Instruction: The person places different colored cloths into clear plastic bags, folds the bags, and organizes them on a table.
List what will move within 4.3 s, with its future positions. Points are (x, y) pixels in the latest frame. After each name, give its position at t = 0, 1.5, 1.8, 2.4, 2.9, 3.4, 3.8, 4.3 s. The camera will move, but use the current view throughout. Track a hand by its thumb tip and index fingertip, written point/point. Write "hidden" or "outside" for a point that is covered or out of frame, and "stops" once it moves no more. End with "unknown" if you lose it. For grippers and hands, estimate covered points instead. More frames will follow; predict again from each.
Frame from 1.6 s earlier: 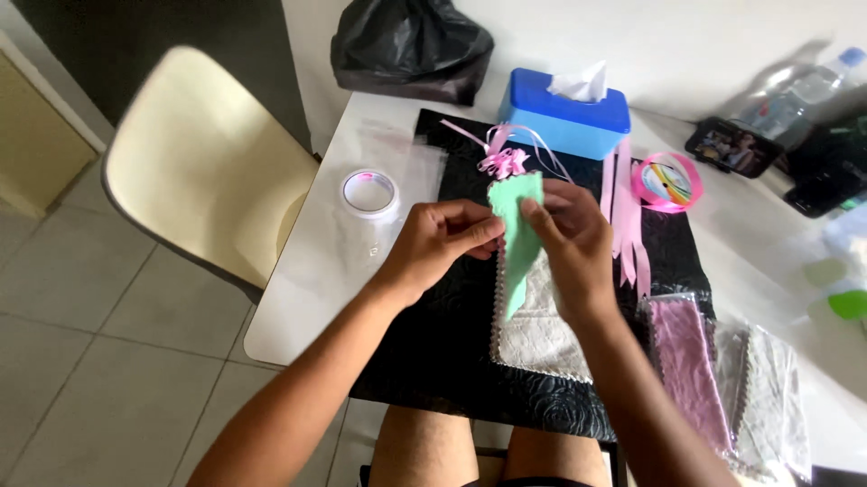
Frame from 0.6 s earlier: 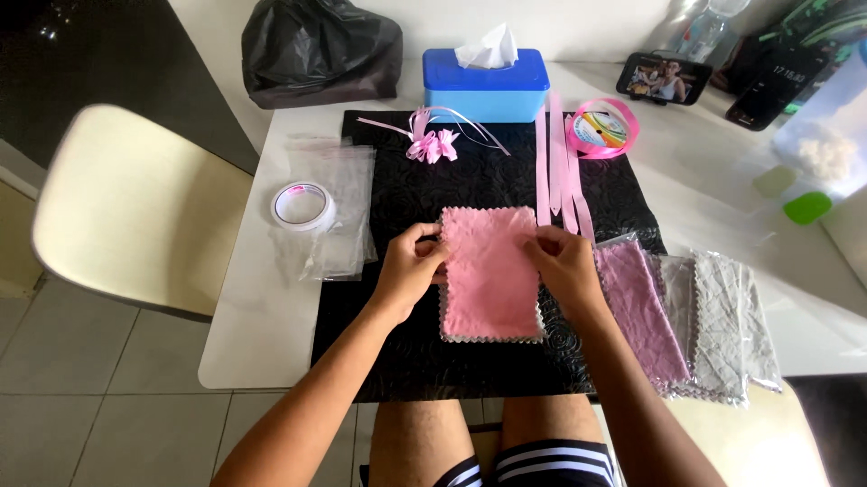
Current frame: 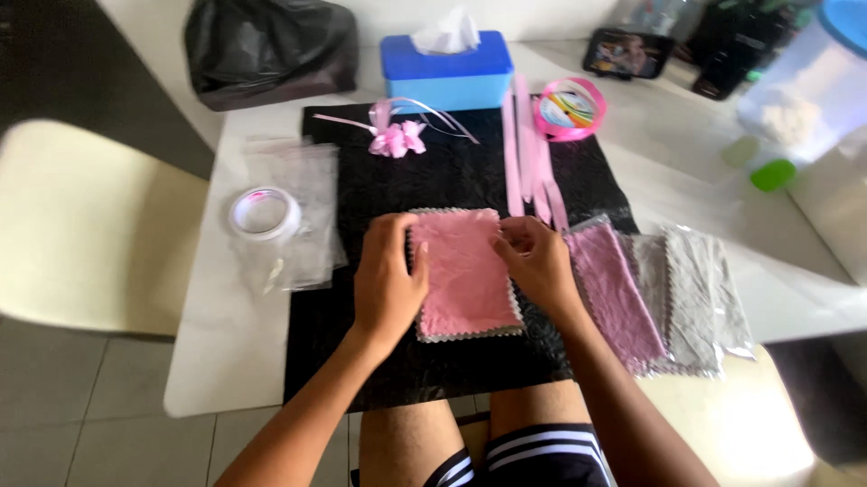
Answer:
purple and gray cloth: (616, 295) (504, 426) (511, 428) (517, 368) (542, 284) (454, 259) (440, 251) (395, 254)
clear plastic bag: (616, 292) (525, 400) (531, 408) (513, 371) (396, 298) (382, 231) (369, 215) (331, 213)
left hand: (420, 246)/(416, 218) (539, 410)/(497, 426) (543, 431)/(534, 423) (519, 379)/(497, 391) (368, 253)/(384, 252) (329, 231)/(328, 211) (355, 256)/(333, 216) (264, 232)/(261, 221)
right hand: (495, 242)/(502, 226) (602, 366)/(593, 359) (606, 387)/(580, 400) (564, 351)/(545, 332) (530, 177)/(525, 203) (390, 191)/(391, 196) (377, 192)/(375, 193) (326, 191)/(326, 194)

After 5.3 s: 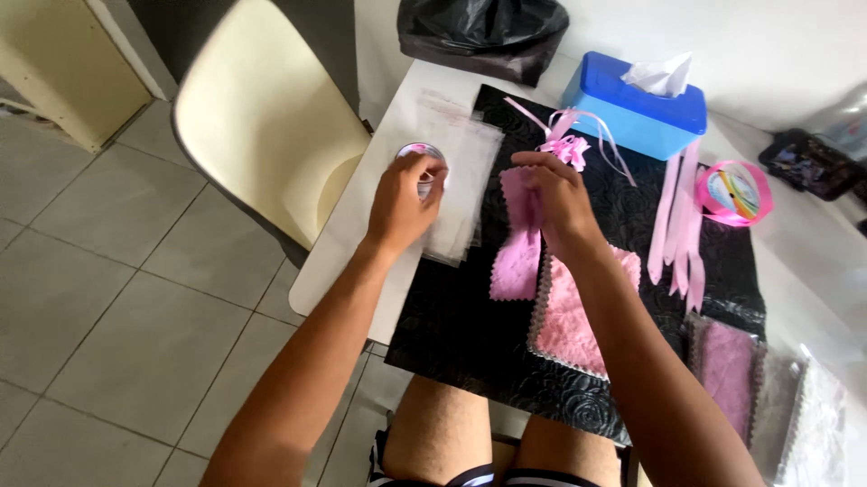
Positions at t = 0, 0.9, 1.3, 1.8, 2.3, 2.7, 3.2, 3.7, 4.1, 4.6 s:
purple and gray cloth: (519, 237) (564, 284) (601, 278) (587, 303) (579, 301) (592, 308) (576, 301) stops
gray and purple cloth: (813, 426) (813, 426) (813, 426) (813, 426) (813, 426) (813, 426) (813, 426) (866, 435) (681, 410) (670, 453)
clear plastic bag: (813, 422) (813, 422) (813, 422) (813, 422) (813, 422) (813, 422) (813, 422) (866, 427) (690, 390) (688, 447)
left hand: (444, 174)/(445, 171) (625, 267)/(611, 260) (607, 254)/(597, 255) (572, 250)/(562, 249) (572, 251)/(563, 236) (618, 269)/(623, 263) (660, 359)/(655, 306) (697, 373)/(699, 341) (735, 387)/(673, 395) (712, 474)/(694, 470)
right hand: (523, 185)/(509, 160) (614, 270)/(607, 272) (663, 274)/(649, 276) (643, 275)/(641, 279) (639, 276)/(638, 280) (654, 285)/(666, 275) (792, 383)/(823, 388) outside (749, 455)/(749, 440) (836, 470)/(821, 442)

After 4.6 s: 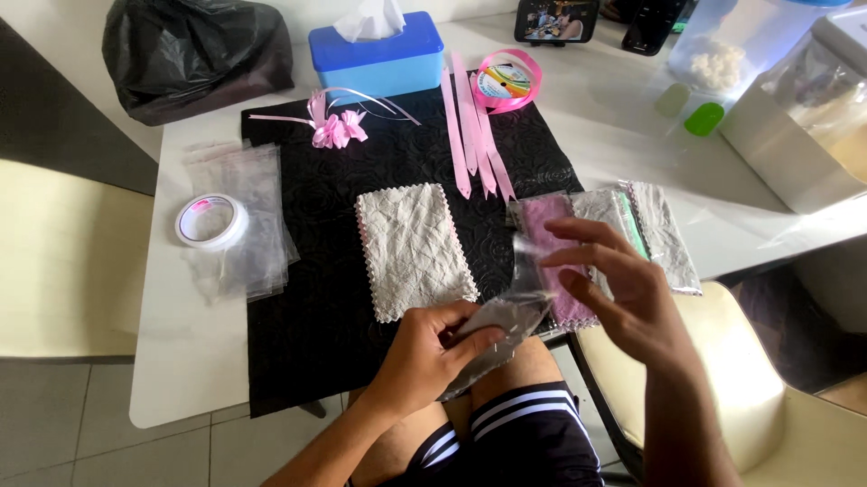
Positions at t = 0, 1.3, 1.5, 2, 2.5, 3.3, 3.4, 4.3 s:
gray and purple cloth: (496, 335) (496, 346) (489, 343) (516, 267) (518, 266) (332, 231) (343, 241) (340, 240)
clear plastic bag: (508, 322) (510, 336) (502, 335) (498, 283) (377, 271) (254, 221) stops
left hand: (502, 338)/(495, 343) (509, 353)/(494, 350) (501, 352)/(486, 346) (462, 322)/(456, 314) (349, 229)/(364, 232) (209, 205)/(211, 211) (227, 228)/(219, 229) (228, 235)/(221, 234)
right hand: (561, 280)/(545, 265) (540, 324)/(518, 316) (528, 334)/(506, 316) (558, 223)/(538, 213) (445, 206)/(429, 218) (254, 204)/(257, 205) (264, 202)/(261, 205) (259, 189)/(282, 192)

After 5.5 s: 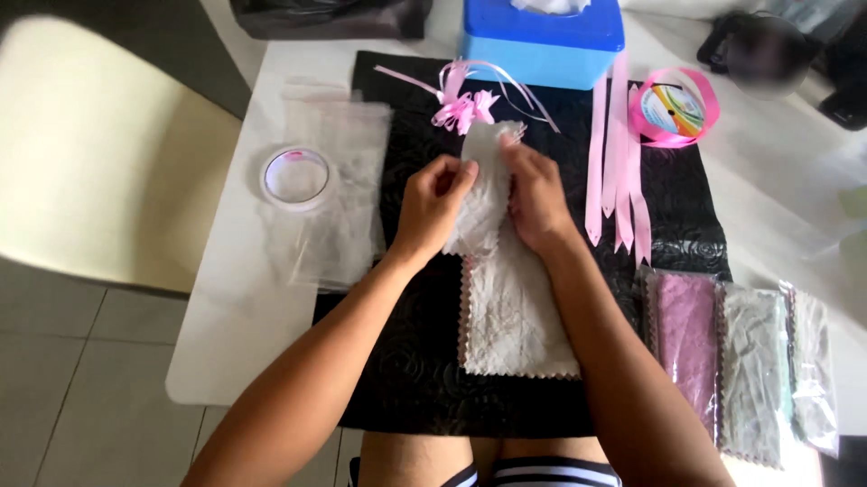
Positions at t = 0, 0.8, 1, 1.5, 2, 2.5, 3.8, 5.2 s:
gray and purple cloth: (485, 187) (467, 190) (470, 199) (483, 206) (483, 206) (484, 207) (473, 199) (480, 198)
left hand: (471, 166)/(472, 184) (459, 145)/(463, 171) (472, 167)/(474, 161) (511, 187)/(502, 190) (510, 188)/(507, 185) (508, 196)/(506, 189) (499, 188)/(485, 196) (507, 196)/(488, 212)
right hand: (508, 142)/(497, 168) (510, 135)/(491, 172) (507, 136)/(492, 181) (497, 141)/(481, 181) (486, 137)/(483, 188) (487, 138)/(486, 189) (484, 140)/(474, 184) (469, 183)/(478, 195)

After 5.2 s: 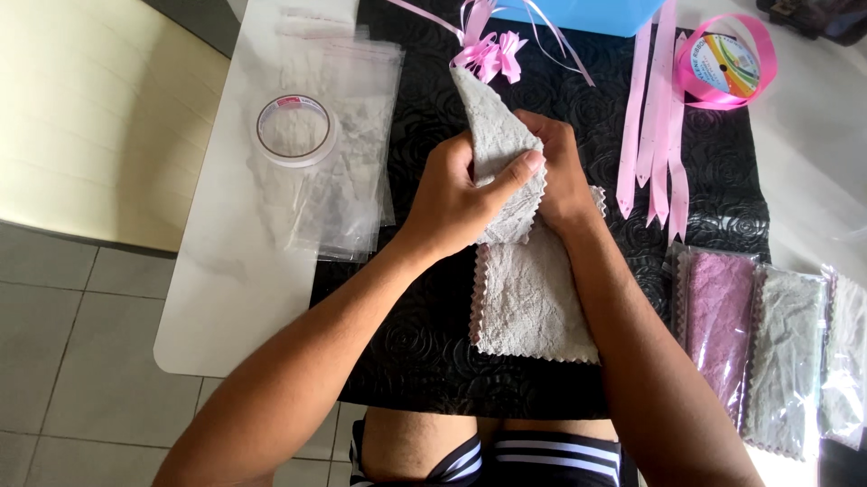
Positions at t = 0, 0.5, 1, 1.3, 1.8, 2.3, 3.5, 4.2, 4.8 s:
gray and purple cloth: (505, 160) (510, 156) (510, 155) (512, 154) (515, 153) (528, 161) (531, 166) stops
left hand: (542, 158)/(515, 176) (546, 167)/(515, 184) (543, 165)/(510, 179) (545, 165)/(511, 183) (542, 178)/(507, 191) (550, 189)/(523, 202) (545, 201)/(521, 207) stops
right hand: (492, 141)/(502, 155) (494, 138)/(494, 156) (483, 142)/(499, 146) (487, 138)/(499, 149) (485, 135)/(495, 154) (481, 126)/(489, 151) (477, 116)/(479, 145) (483, 127)/(490, 157) (480, 127)/(492, 157)

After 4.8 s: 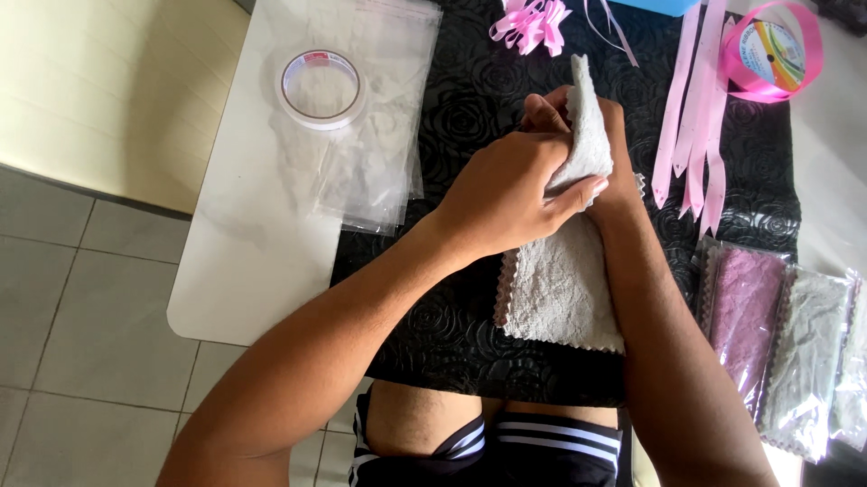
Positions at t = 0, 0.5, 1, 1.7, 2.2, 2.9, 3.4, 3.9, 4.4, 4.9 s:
gray and purple cloth: (587, 142) (601, 148) (611, 156) (559, 118) (562, 116) (558, 112) (578, 116) (589, 116) (594, 261) (595, 263)
left hand: (599, 184)/(567, 184) (591, 210)/(582, 177) (590, 201)/(580, 191) (592, 130)/(573, 118) (568, 87)/(534, 132) (547, 90)/(532, 78) (574, 96)/(567, 96) (537, 48)/(533, 65) (564, 223)/(553, 212) (558, 238)/(531, 191)
right hand: (528, 97)/(535, 132) (529, 99)/(532, 126) (530, 101)/(527, 122) (558, 108)/(558, 136) (588, 76)/(586, 115) (567, 92)/(571, 100) (587, 86)/(584, 81) (716, 20)/(666, 45) (666, 224)/(654, 216) (667, 263)/(665, 237)

